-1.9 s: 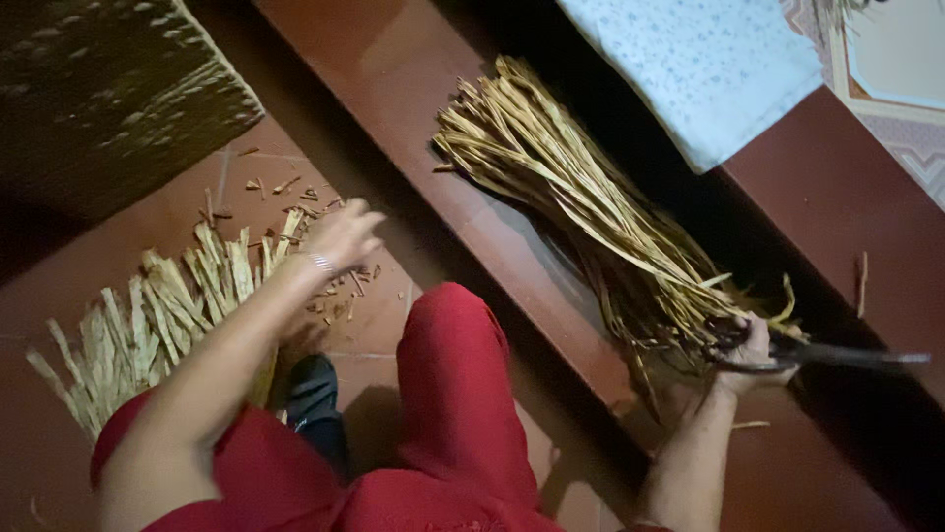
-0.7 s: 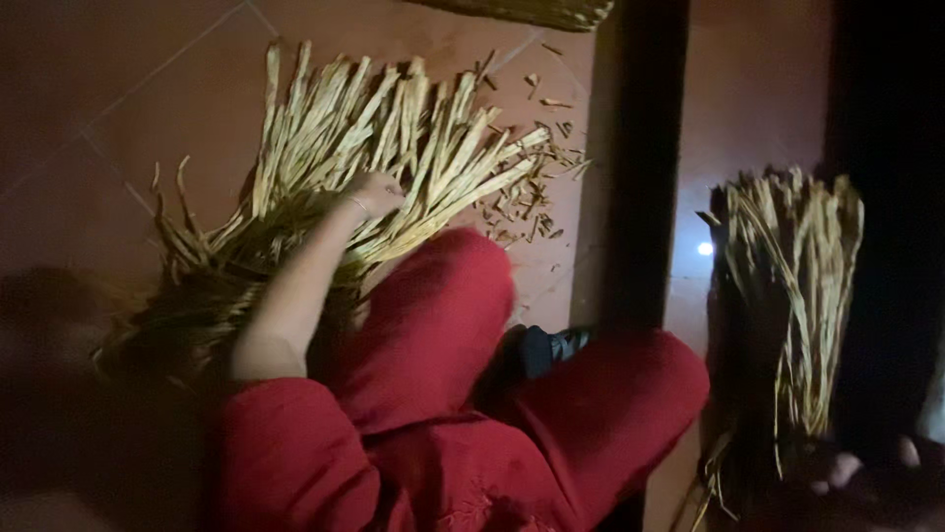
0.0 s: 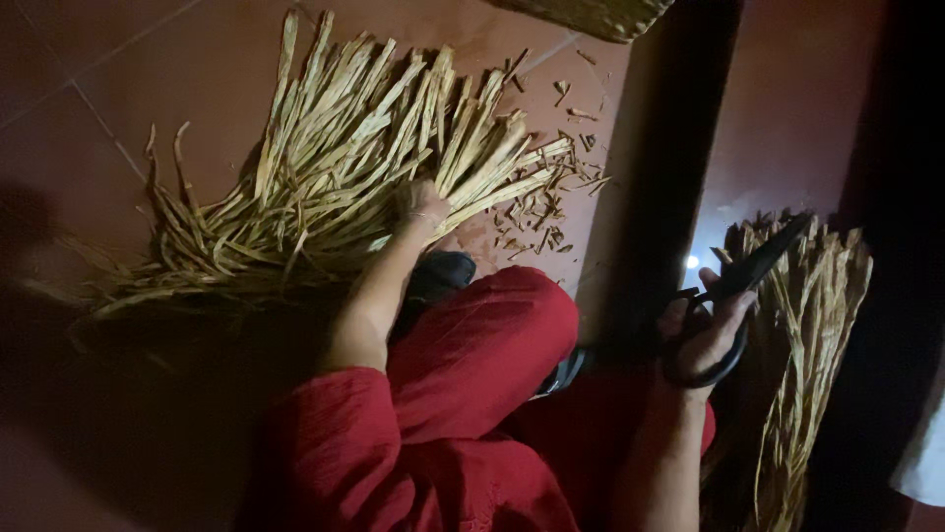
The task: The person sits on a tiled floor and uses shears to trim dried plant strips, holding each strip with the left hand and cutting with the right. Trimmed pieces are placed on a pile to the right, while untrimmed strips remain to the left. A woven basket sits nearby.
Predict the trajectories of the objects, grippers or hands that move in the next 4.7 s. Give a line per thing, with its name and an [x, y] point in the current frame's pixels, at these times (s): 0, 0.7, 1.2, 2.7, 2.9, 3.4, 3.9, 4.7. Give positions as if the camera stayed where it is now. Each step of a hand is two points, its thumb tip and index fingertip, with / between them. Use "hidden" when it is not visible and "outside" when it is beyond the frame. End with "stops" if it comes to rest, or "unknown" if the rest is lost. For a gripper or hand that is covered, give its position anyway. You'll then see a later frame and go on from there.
black metal shears: [729, 285] [675, 260] [714, 284] [643, 264] [635, 267] [632, 271] [636, 273] [616, 268]
small bunch of dried plant strips: [450, 192] [594, 166] [623, 253] [587, 209] [586, 220] [582, 223] [583, 225] [571, 190]
left hand: [447, 198]/[434, 188] [568, 201]/[575, 170] [600, 274]/[600, 261] [620, 208]/[609, 198] [621, 214]/[614, 206] [620, 215]/[608, 220] [618, 220]/[606, 223] [590, 194]/[599, 106]
right hand: [754, 296]/[709, 268] [639, 255]/[667, 228] [667, 281]/[693, 257] [627, 269]/[623, 246] [636, 288]/[618, 242] [638, 291]/[621, 242] [636, 295]/[609, 265] [606, 288]/[621, 248]

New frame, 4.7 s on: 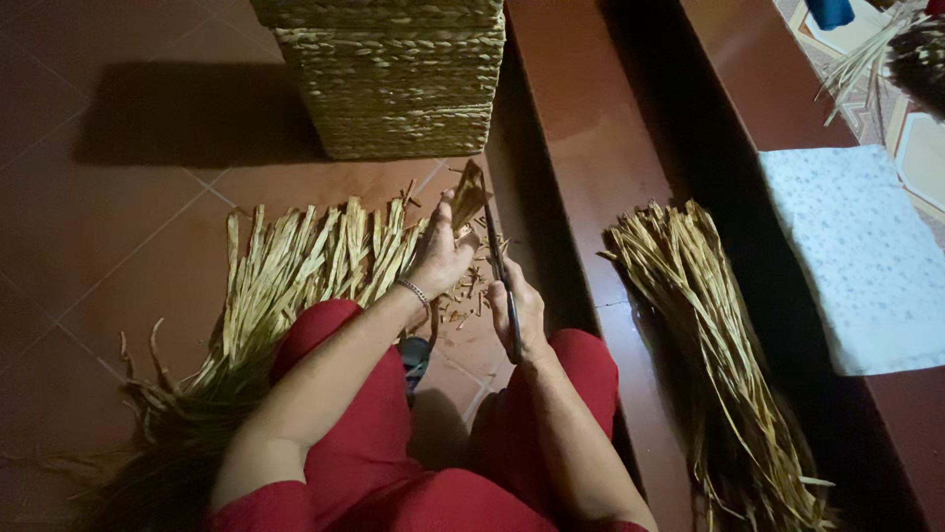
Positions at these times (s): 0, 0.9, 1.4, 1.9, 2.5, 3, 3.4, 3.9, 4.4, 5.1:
black metal shears: [499, 266] [511, 263] [510, 267] [518, 264] [511, 266] [513, 263] [513, 263] [515, 260] [512, 261] [554, 258]
small bunch of dried plant strips: [453, 233] [456, 241] [460, 244] [455, 241] [459, 247] [461, 253] [463, 257] [464, 259] [464, 260] [473, 280]
left hand: [470, 232]/[443, 173] [477, 228]/[474, 236] [477, 232]/[473, 244] [471, 231]/[468, 237] [479, 236]/[473, 224] [480, 229]/[483, 242] [481, 235]/[489, 253] [482, 238]/[489, 257] [484, 239]/[488, 255] [487, 272]/[497, 232]
right hand: [495, 280]/[500, 254] [517, 273]/[497, 255] [512, 277]/[499, 271] [514, 281]/[507, 258] [505, 276]/[505, 259] [520, 274]/[495, 257] [515, 277]/[502, 255] [515, 275]/[507, 256] [514, 273]/[506, 259] [514, 269]/[531, 246]

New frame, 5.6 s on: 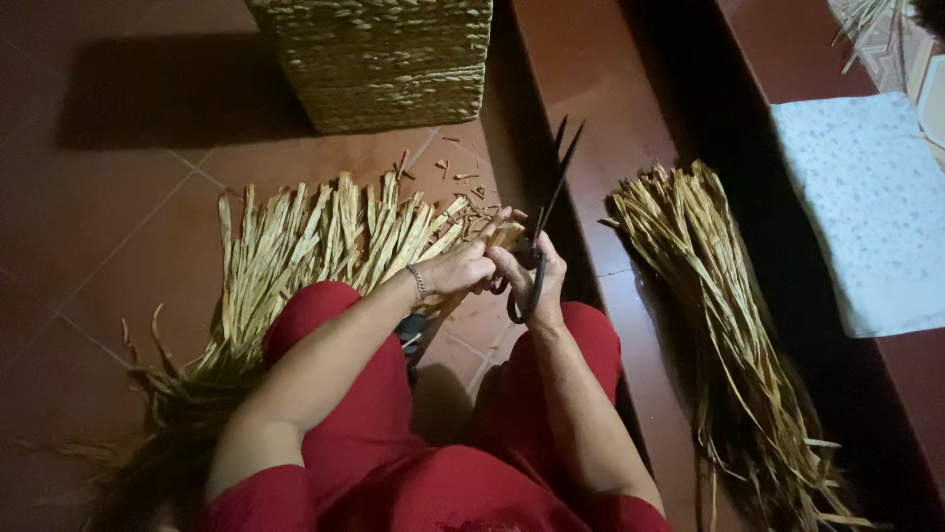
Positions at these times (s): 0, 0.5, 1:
black metal shears: [537, 236] [629, 234] [674, 248]
small bunch of dried plant strips: [475, 263] [524, 255] [503, 265]
left hand: [489, 267]/[496, 221] [490, 268]/[495, 282] [404, 234]/[432, 230]
right hand: [496, 251]/[512, 220] [583, 228]/[599, 218] [628, 250]/[633, 247]

